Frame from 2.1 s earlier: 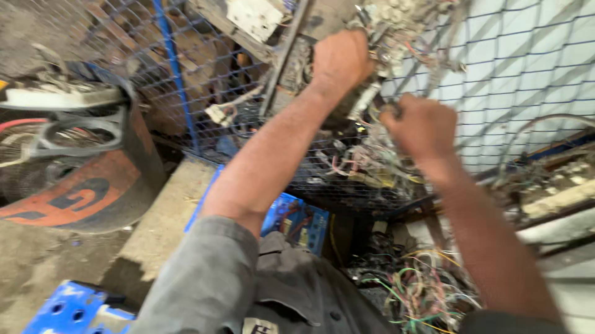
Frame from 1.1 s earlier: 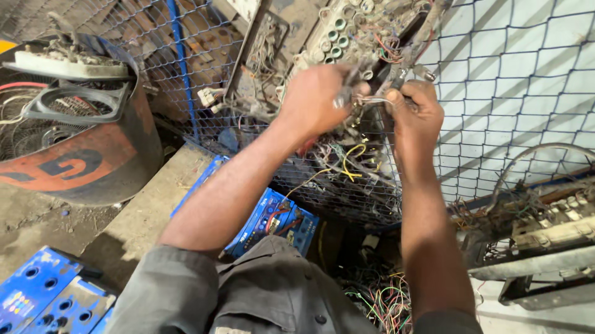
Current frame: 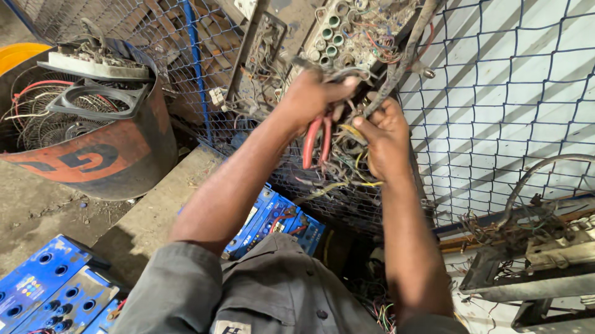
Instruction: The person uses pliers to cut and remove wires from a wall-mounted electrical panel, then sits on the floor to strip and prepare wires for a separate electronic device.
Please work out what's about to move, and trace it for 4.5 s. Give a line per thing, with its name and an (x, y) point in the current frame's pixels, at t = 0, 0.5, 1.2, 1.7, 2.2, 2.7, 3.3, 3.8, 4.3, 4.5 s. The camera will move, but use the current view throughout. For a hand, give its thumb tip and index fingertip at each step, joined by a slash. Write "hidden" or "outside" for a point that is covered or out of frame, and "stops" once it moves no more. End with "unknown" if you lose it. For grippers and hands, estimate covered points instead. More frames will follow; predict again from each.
red-handled pliers: (320, 128) (322, 145) (322, 136) (372, 171) (402, 145) (398, 123) (377, 104) (389, 109) (380, 117) (392, 130)
bunch of bulb sockets with short wires: (330, 76) (312, 100) (309, 95) (312, 90) (309, 101) (308, 103) (315, 100) (326, 103) (332, 99) (317, 83)
thick dusty grey wiring harness: (383, 95) (381, 100) (353, 92) stops
left hand: (359, 88)/(351, 98) (339, 101)/(336, 114) (343, 94)/(336, 106) (342, 84)/(335, 109) (337, 100)/(336, 105) (338, 101)/(339, 104) (347, 96)/(343, 107) (357, 104)/(356, 110) (357, 96)/(355, 104) (322, 71)/(328, 84)
right hand: (354, 121)/(364, 99) (365, 125)/(369, 106) (313, 162)/(331, 150) (373, 193)/(367, 172) (402, 160)/(401, 144) (397, 138)/(418, 133) (389, 125)/(397, 112) (400, 131)/(401, 113) (377, 124)/(395, 109) (404, 147)/(404, 131)

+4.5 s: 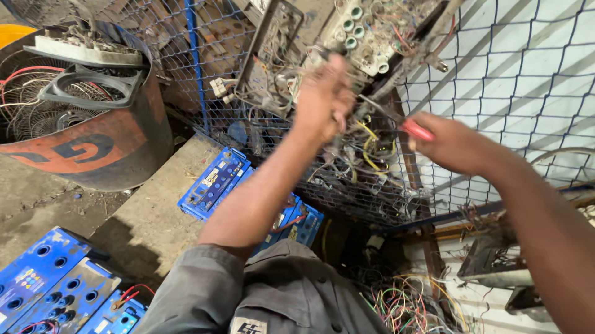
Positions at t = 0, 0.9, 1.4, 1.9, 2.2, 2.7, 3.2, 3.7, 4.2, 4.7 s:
red-handled pliers: (403, 123) (415, 122) (422, 121) (427, 118) (432, 124) (420, 123) outside outside (340, 195) (218, 205)
bunch of bulb sockets with short wires: (330, 74) (337, 166) (296, 153) (284, 144) (283, 135) (269, 61) outside outside (146, 79) outside
thick dusty grey wiring harness: (390, 83) (391, 99) (401, 112) (396, 121) (400, 118) (389, 111) (377, 83) (377, 83) (377, 83) hidden
left hand: (336, 63)/(341, 76) (340, 171)/(346, 153) (317, 153)/(319, 158) (307, 146)/(310, 149) (303, 133)/(308, 138) (291, 55)/(290, 68) outside outside (168, 73)/(168, 71) outside
right hand: (415, 141)/(415, 125) (403, 131)/(405, 121) (411, 127)/(408, 125) (413, 125)/(410, 125) (415, 133)/(420, 132) (405, 125)/(408, 121) outside outside (322, 200)/(318, 193) (218, 219)/(222, 219)

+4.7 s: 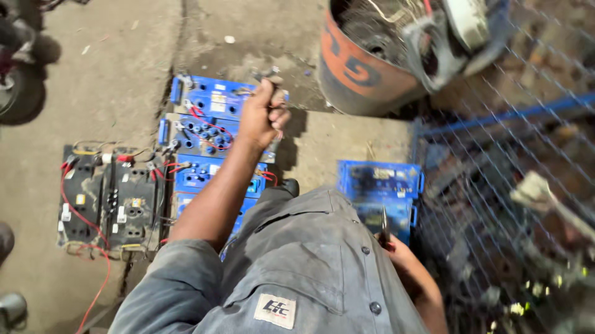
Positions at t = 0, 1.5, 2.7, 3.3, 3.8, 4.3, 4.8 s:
red-handled pliers: (385, 235) hidden hidden outside outside outside outside
bunch of bulb sockets with short wires: (267, 91) outside outside outside outside outside outside
left hand: (263, 78)/(277, 82) outside outside outside outside outside outside
right hand: (373, 245)/(372, 242) (359, 45)/(358, 48) outside outside outside outside outside

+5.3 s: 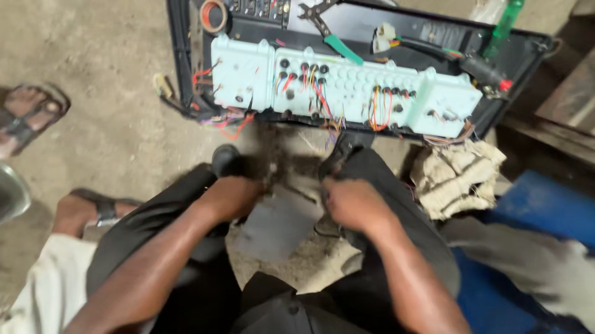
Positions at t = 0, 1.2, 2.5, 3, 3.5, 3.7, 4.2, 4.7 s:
red-handled pliers: (314, 201) (416, 289) (340, 224) stops
bunch of bulb sockets with short wires: (268, 181) (181, 41) (404, 157) (414, 148) (406, 155) (399, 150) (393, 152) (377, 146)
left hand: (257, 201)/(261, 197) (211, 43)/(216, 51) (411, 171)/(399, 174) (422, 157)/(417, 162) (402, 168)/(394, 167) (385, 165)/(382, 156) (373, 164)/(373, 156) (404, 166)/(403, 152)
right hand: (328, 197)/(330, 188) (407, 257)/(433, 255) (389, 197)/(378, 186) (367, 181)/(361, 177) (407, 203)/(407, 184) (405, 200)/(408, 178) (393, 163)/(396, 150) (389, 138)/(386, 134)

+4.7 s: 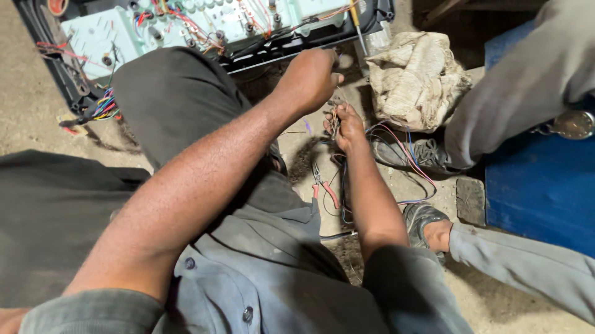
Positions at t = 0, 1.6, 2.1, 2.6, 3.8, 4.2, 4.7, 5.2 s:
bulb socket with pink and dark wires: hidden hidden hidden hidden (269, 87) (213, 128) (185, 145) (184, 159)
left hand: (341, 81)/(332, 69) (56, 2)/(75, 0) unknown
right hand: (340, 103)/(335, 100) (267, 27)/(275, 40) (319, 160)/(323, 157) (318, 151)/(324, 149) (304, 111)/(299, 106) (231, 143)/(223, 152) (208, 162)/(204, 160) (212, 191)/(213, 182)

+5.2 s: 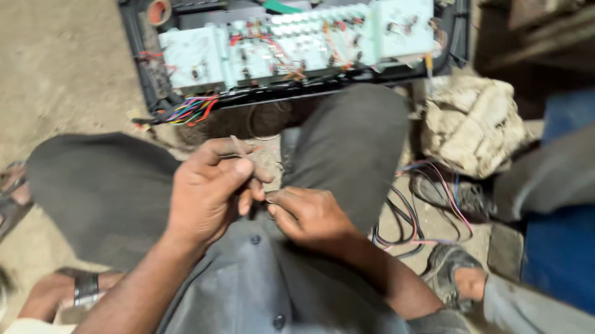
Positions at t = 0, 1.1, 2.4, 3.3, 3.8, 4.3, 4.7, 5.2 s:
bulb socket with pink and dark wires: (255, 178) (267, 184) hidden hidden hidden hidden hidden hidden
bulb socket with red-orange wires: hidden hidden (382, 151) (376, 150) (373, 155) (400, 124) (411, 89) (364, 80)
left hand: (243, 162)/(246, 149) (247, 165)/(246, 159) (144, 125)/(144, 114) unknown
right hand: (272, 211)/(274, 202) (279, 194)/(275, 190) (390, 157)/(390, 154) (375, 165)/(374, 165) (376, 166)/(371, 164) (422, 149)/(411, 146) (457, 111)/(439, 102) (421, 81)/(418, 59)

